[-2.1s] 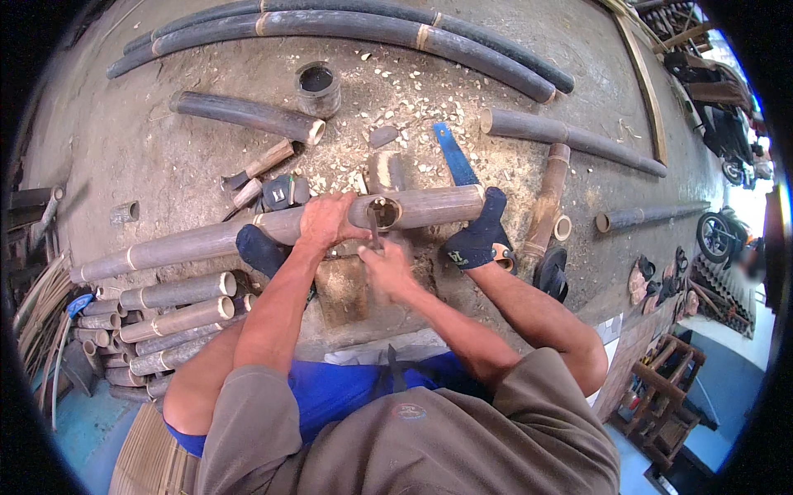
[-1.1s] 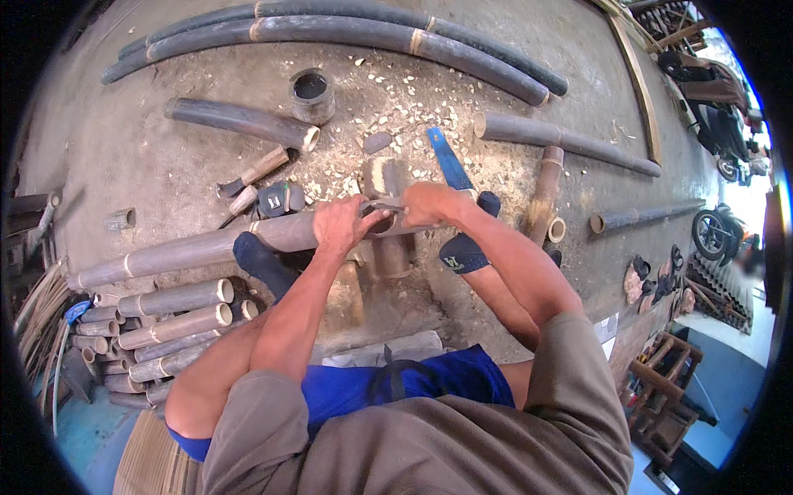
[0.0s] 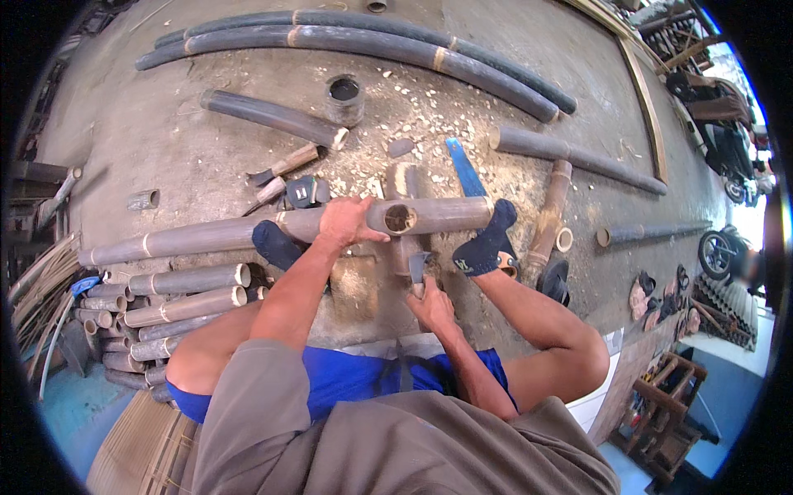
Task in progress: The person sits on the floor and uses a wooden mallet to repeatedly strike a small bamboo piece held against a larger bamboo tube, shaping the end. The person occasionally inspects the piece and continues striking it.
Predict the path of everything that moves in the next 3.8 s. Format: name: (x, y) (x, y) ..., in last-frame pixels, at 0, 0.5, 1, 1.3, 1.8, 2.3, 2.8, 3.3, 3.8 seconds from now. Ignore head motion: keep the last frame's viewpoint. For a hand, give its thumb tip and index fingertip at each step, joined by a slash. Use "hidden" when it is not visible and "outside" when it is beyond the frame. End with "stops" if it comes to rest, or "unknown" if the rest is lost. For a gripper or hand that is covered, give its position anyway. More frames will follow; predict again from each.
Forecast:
wooden-handled carving knife: (418, 280) (434, 263) (373, 120) (375, 120) (438, 129) (377, 181) (405, 176) (436, 191) (434, 191)
left hand: (385, 244)/(370, 202) (387, 245)/(370, 206) (387, 244)/(369, 210) (389, 221)/(369, 191) (423, 110)/(429, 144) (349, 170)/(387, 176) (381, 150)/(414, 178) (436, 161)/(434, 205) (435, 173)/(421, 213)
right hand: (409, 298)/(424, 280) (435, 290)/(445, 256) (386, 113)/(363, 113) (375, 105)/(360, 112) (447, 107)/(435, 112) (332, 172)/(333, 167) (371, 147)/(372, 142) (429, 148)/(429, 144) (441, 158)/(446, 155)

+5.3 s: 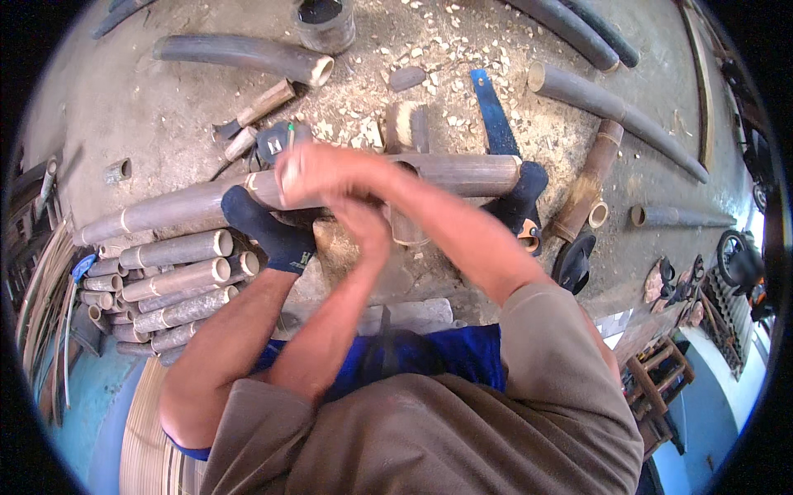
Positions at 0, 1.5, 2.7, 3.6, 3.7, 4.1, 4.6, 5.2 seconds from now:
wooden-handled carving knife: (335, 186) (452, 182) (504, 166) (424, 223) (441, 201) (380, 237) (388, 268) (401, 251)
left hand: (314, 179)/(346, 167) (474, 157)/(438, 196) (507, 101)/(469, 123) (416, 190)/(374, 150) (411, 195)/(381, 147) (372, 197)/(364, 148) (380, 199)/(366, 146) (289, 47)/(250, 66)
right hand: (287, 205)/(279, 186) (487, 137)/(496, 137) (487, 151)/(506, 121) (414, 220)/(423, 206) (434, 208)/(440, 191) (369, 207)/(370, 209) (381, 274)/(396, 260) (398, 262)/(409, 234)

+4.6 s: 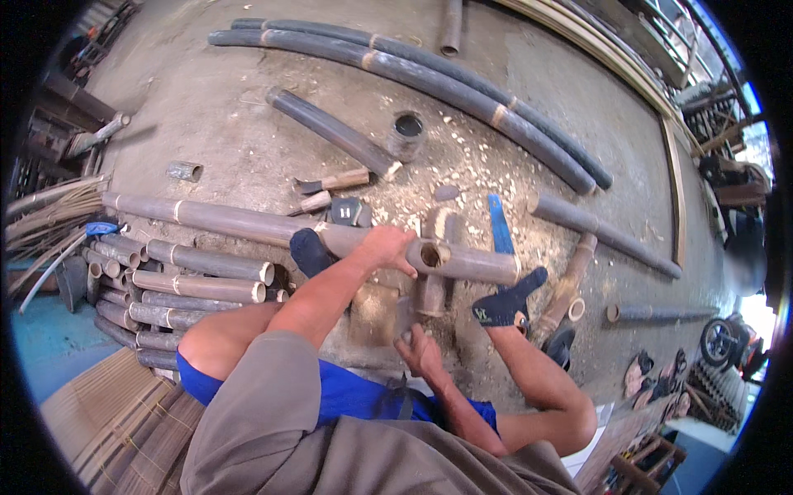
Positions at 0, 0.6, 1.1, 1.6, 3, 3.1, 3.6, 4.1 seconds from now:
wooden-handled carving knife: (406, 332) (415, 327) (410, 323) (417, 323) (449, 353) stops
short dark bamboo piece: (335, 131) (335, 130) (305, 134) (371, 142) (521, 202) (518, 201) (521, 240) (502, 244)
left hand: (411, 279)/(408, 238) (370, 146)/(336, 147) (322, 135)/(322, 140) (368, 123)/(349, 106) (514, 215)/(490, 160) (506, 215)/(480, 163) (500, 236)/(475, 182) (468, 265)/(449, 212)
right hand: (396, 341)/(409, 334) (407, 341)/(420, 320) (402, 335)/(416, 320) (410, 324)/(422, 315) (449, 50)/(478, 57) (455, 30)/(483, 58) (462, 98)/(500, 145) (456, 260)/(547, 139)

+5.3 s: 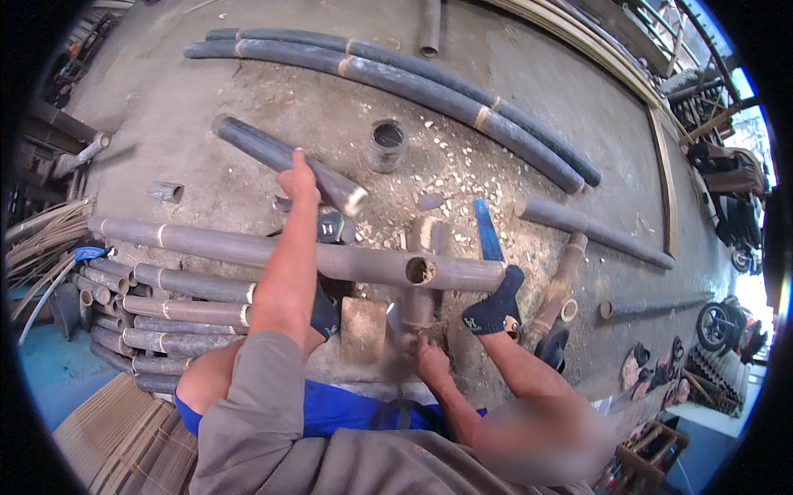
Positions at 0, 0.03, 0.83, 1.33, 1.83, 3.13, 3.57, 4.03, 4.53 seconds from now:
wooden-handled carving knife: (406, 337) (407, 338) (418, 230) (418, 172) (434, 311) (458, 282) (444, 280) (408, 294) (389, 262)
short dark bamboo piece: (290, 162) (289, 162) (293, 141) stops
left hand: (303, 148)/(294, 166) (300, 147)/(289, 166) (332, 167)/(317, 151) (416, 264)/(408, 239) (408, 287)/(410, 244) (431, 268)/(406, 254) (420, 277)/(405, 250) (399, 278)/(405, 246) (395, 264)/(392, 250)
right hand: (405, 348)/(425, 332) (404, 351)/(423, 335) (415, 237)/(411, 243) (413, 173)/(412, 172) (413, 310)/(420, 302) (448, 296)/(443, 290) (437, 300)/(434, 283) (389, 303)/(397, 302) (398, 237)/(392, 238)

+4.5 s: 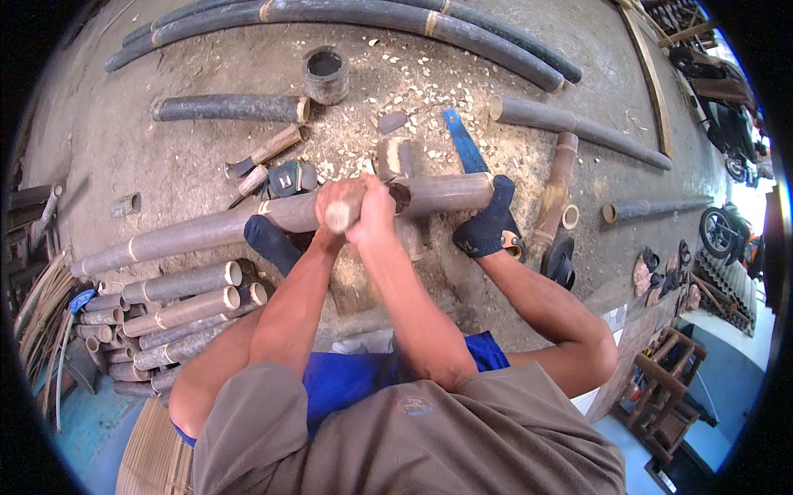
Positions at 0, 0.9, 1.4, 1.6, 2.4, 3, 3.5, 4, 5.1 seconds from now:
wooden-handled carving knife: (349, 208) (430, 218) (410, 236) (392, 236) (419, 245) (440, 99) (373, 164) (420, 161) (363, 173)
left hand: (370, 202)/(363, 188) (405, 201)/(368, 188) (378, 225)/(356, 184) (376, 226)/(357, 184) (380, 226)/(356, 187) (419, 87)/(432, 120) (335, 154)/(375, 155) (402, 127)/(425, 167) (342, 160)/(357, 154)
right hand: (362, 174)/(356, 177) (425, 229)/(427, 219) (403, 244)/(406, 233) (380, 244)/(386, 243) (407, 233)/(412, 227) (456, 78)/(448, 76) (322, 152)/(326, 151) (396, 118)/(398, 118) (327, 145)/(337, 133)

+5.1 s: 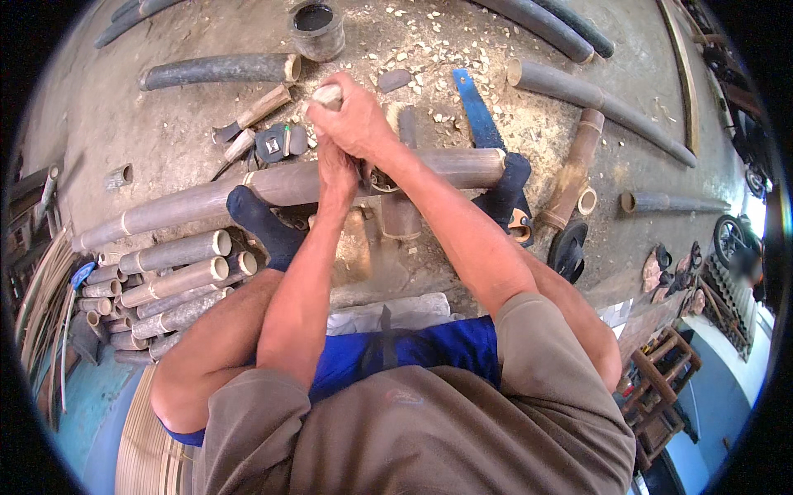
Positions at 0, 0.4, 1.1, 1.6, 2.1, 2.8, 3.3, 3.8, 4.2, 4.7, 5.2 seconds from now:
wooden-handled carving knife: (351, 139) (327, 201) (430, 149) (389, 121) (322, 196) (424, 212) (391, 221) (406, 228) (374, 261) (384, 260) (384, 260)
left hand: (325, 125)/(347, 116) (340, 179)/(325, 166) (446, 110)/(437, 162) (388, 95)/(389, 133) (316, 195)/(328, 179) (425, 125)/(414, 103) (401, 194)/(366, 150) (357, 197)/(345, 150) (357, 195)/(354, 146) (373, 184)/(357, 149) (242, 162)/(229, 153)
right hand: (305, 109)/(321, 94) (286, 210)/(279, 185) (455, 99)/(465, 105) (377, 72)/(378, 72) (278, 207)/(274, 192) (409, 216)/(417, 206) (379, 220)/(386, 215) (396, 241)/(408, 222) (382, 266)/(386, 250) (545, 148)/(552, 147) (551, 177)/(573, 173)

